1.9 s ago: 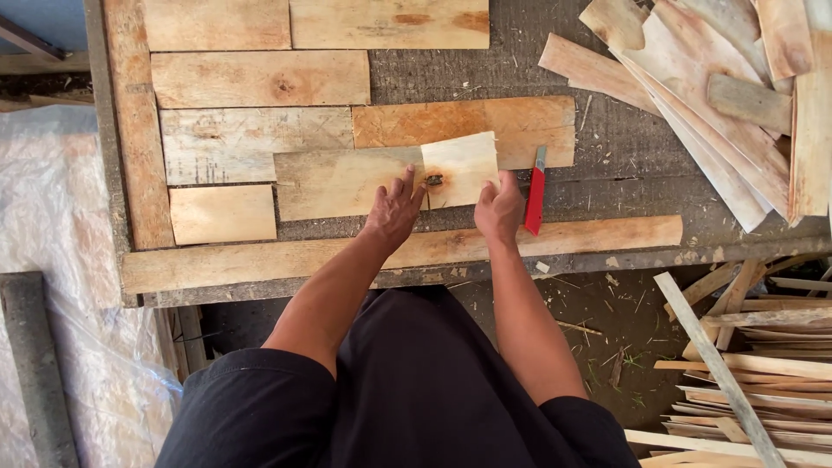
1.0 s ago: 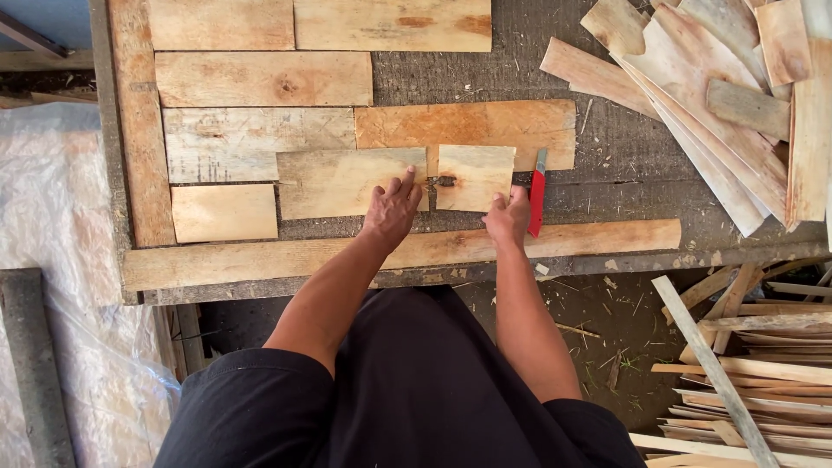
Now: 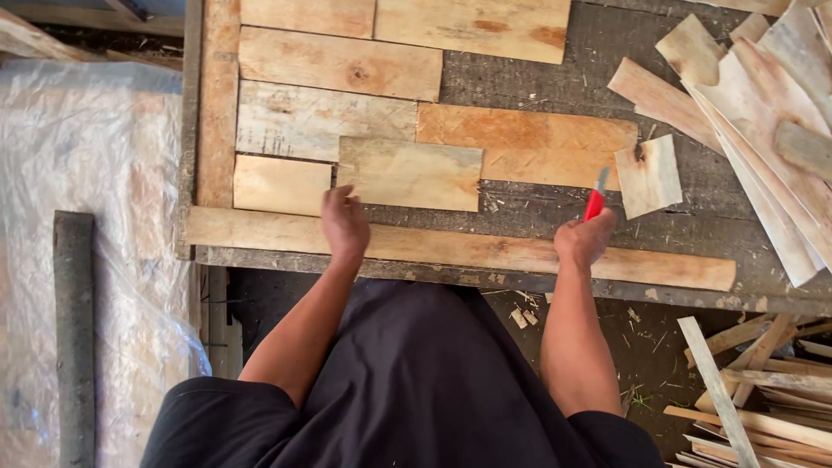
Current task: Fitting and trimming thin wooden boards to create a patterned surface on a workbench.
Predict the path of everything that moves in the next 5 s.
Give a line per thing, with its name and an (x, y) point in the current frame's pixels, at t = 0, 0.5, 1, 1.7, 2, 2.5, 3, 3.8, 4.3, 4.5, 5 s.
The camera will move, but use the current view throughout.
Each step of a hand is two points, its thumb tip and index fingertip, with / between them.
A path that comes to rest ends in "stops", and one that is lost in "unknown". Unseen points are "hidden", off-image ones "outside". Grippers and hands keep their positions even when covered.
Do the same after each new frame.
pale yellowish rectangular wooden board: (410, 174) (410, 174) (416, 170) (407, 191) (351, 186) (326, 188) (366, 164) (414, 193) (417, 199) (413, 197) (410, 186)
red utility knife: (595, 203) (508, 193) (505, 188) (503, 211) (447, 199) (417, 196) (467, 198) (549, 209) (515, 193) (508, 187) (504, 178)
left hand: (357, 200)/(355, 190) (349, 226)/(346, 211) (355, 196)/(345, 183) (335, 203)/(335, 201) (281, 202)/(280, 199) (255, 201)/(259, 201) (285, 169)/(286, 163) (338, 176)/(330, 144) (348, 187)/(350, 175) (348, 188)/(343, 176) (339, 181)/(333, 167)
right hand: (574, 219)/(595, 210) (496, 197)/(505, 199) (492, 196)/(494, 191) (481, 217)/(487, 211) (433, 214)/(436, 207) (408, 216)/(412, 208) (447, 209)/(453, 193) (531, 198)/(533, 186) (493, 199)/(500, 190) (491, 196)/(496, 182) (487, 185)/(492, 176)

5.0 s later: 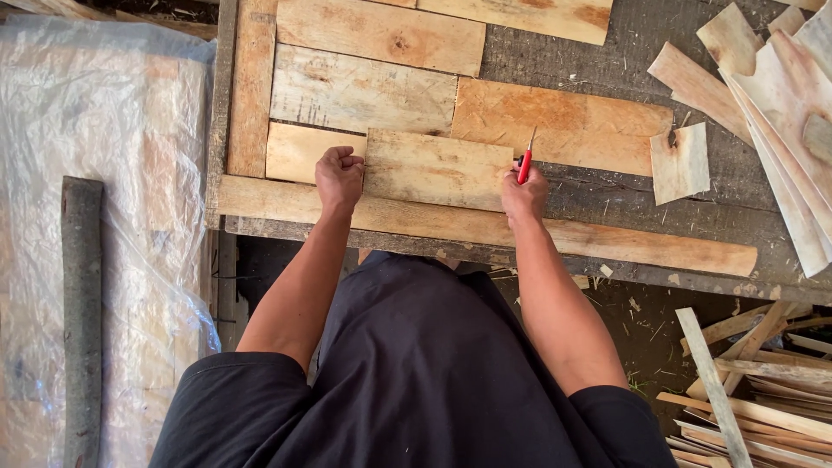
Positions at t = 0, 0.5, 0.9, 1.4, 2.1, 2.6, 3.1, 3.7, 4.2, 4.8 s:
pale yellowish rectangular wooden board: (437, 170) (478, 142) (484, 159) (470, 172) (463, 171) stops
red utility knife: (525, 166) (534, 230) (535, 254) (531, 203) (500, 141) (498, 136) (499, 134) (499, 149) (498, 160) (496, 174)
left hand: (357, 164)/(352, 149) (441, 182)/(427, 166) (456, 193)/(455, 172) (452, 208)/(440, 178) (469, 244)/(480, 182) stops
right hand: (507, 174)/(513, 164) (519, 215)/(526, 214) (524, 237)/(526, 237) (517, 209)/(526, 192) (494, 156)/(508, 126) (491, 157)/(505, 122) (488, 159)/(508, 120) (497, 165)/(508, 132) (498, 176)/(507, 145) (493, 186)/(504, 160)

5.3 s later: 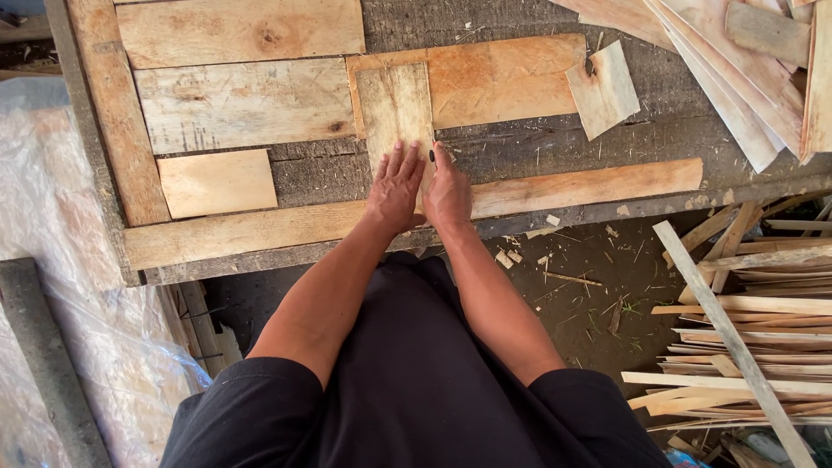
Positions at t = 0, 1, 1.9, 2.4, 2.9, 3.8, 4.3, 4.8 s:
red utility knife: (433, 157) (442, 191) (447, 222) (450, 241) (474, 246) (538, 95) (537, 88) (525, 116)
thin wood sliver: hidden hidden (457, 146) (457, 146) (457, 146) (537, 88) stops
left hand: (427, 223)/(421, 155) (428, 222)/(423, 154) (428, 220)/(422, 153) (427, 223)/(421, 154) (427, 223)/(422, 154) (336, 241)/(306, 205) (281, 227)/(228, 204) (252, 223)/(187, 212)
right hand: (435, 172)/(438, 141) (445, 206)/(447, 176) (449, 239)/(451, 209) (450, 255)/(451, 228) (472, 259)/(474, 229) (540, 113)/(553, 102) (532, 107)/(556, 80) (420, 175)/(458, 125)

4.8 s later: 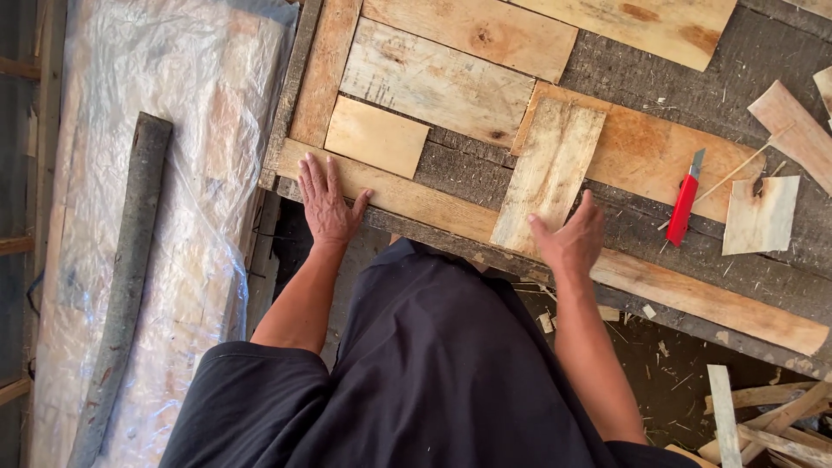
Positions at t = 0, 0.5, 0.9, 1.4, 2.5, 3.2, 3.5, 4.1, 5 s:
pale yellowish rectangular wooden board: (549, 178) (547, 178) (549, 178) (503, 181) (489, 188) (483, 184) (493, 191) (491, 195) (487, 199)
left hand: (371, 189)/(328, 155) (375, 189)/(333, 154) (377, 186)/(367, 161) (374, 194)/(380, 167) (374, 193)/(379, 166) (376, 193)/(379, 167) (385, 194)/(389, 171) (431, 204)/(419, 174) (419, 201)/(409, 185)
right hand: (533, 218)/(593, 191) (499, 215)/(574, 186) (498, 218)/(572, 188) (523, 249)/(546, 174) (527, 240)/(503, 170) (519, 241)/(522, 165) (574, 227)/(579, 221) (592, 207)/(626, 143) (595, 205)/(621, 125)

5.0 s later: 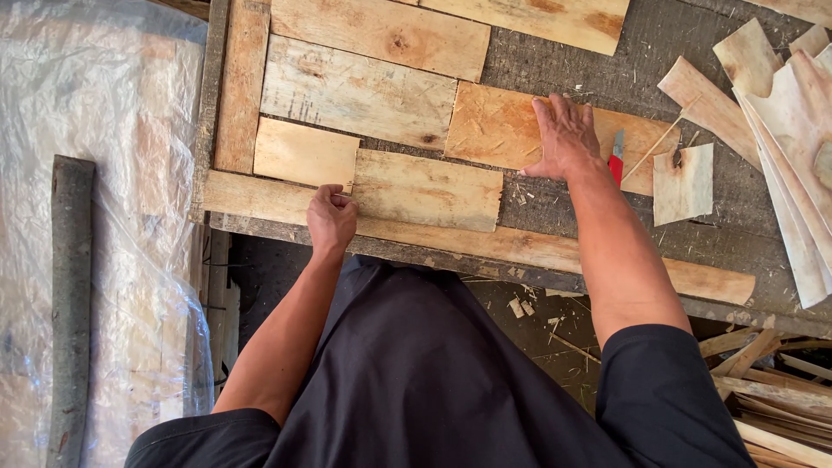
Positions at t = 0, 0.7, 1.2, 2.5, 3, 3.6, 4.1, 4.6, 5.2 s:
pale yellowish rectangular wooden board: (426, 190) (426, 191) (427, 191) (435, 180) (433, 178) (431, 179) (432, 180) (460, 178) (486, 178)
left hand: (353, 204)/(341, 189) (354, 202)/(341, 188) (353, 204)/(340, 189) (352, 192)/(348, 179) (351, 187)/(339, 178) (355, 189)/(342, 181) (351, 190)/(342, 180) (351, 183)/(333, 180) (469, 227)/(459, 200)
right hand: (528, 180)/(539, 98) (529, 178)/(537, 106) (528, 179)/(538, 107) (503, 201)/(516, 184) (499, 201)/(511, 186) (499, 201)/(508, 191) (500, 196)/(507, 191) (529, 210)/(528, 211) (489, 257)/(486, 255)

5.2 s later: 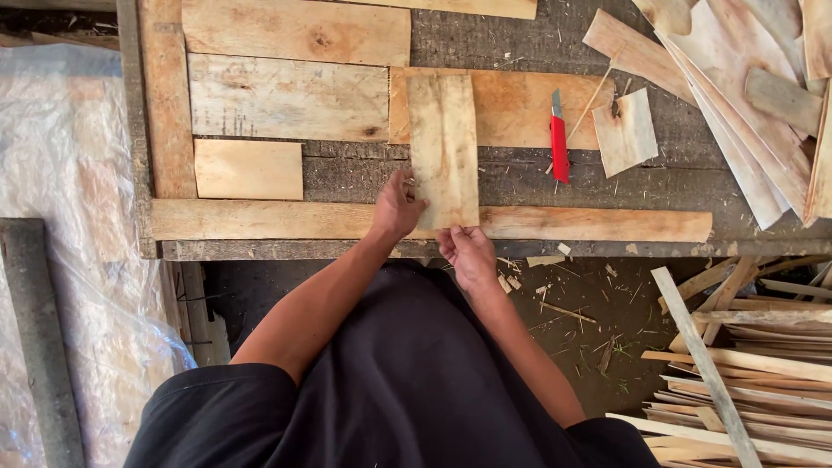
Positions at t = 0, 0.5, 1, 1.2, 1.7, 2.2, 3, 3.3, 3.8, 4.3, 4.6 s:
red utility knife: (559, 143) (560, 134) (537, 120) (473, 125) (468, 110) (466, 109) (465, 104) (467, 106) (469, 118) (470, 131) (471, 148)
left hand: (430, 201)/(416, 176) (444, 217)/(439, 179) (442, 228)/(453, 189) stops
right hand: (456, 228)/(454, 226) (543, 158)/(574, 132) (529, 141)/(538, 131) (474, 139)/(486, 117) (467, 133)/(478, 94) (466, 130)/(476, 95) (468, 132)/(474, 87) (470, 134)/(475, 91) (467, 149)/(475, 106) (469, 161)/(478, 120) (470, 176)/(479, 135)

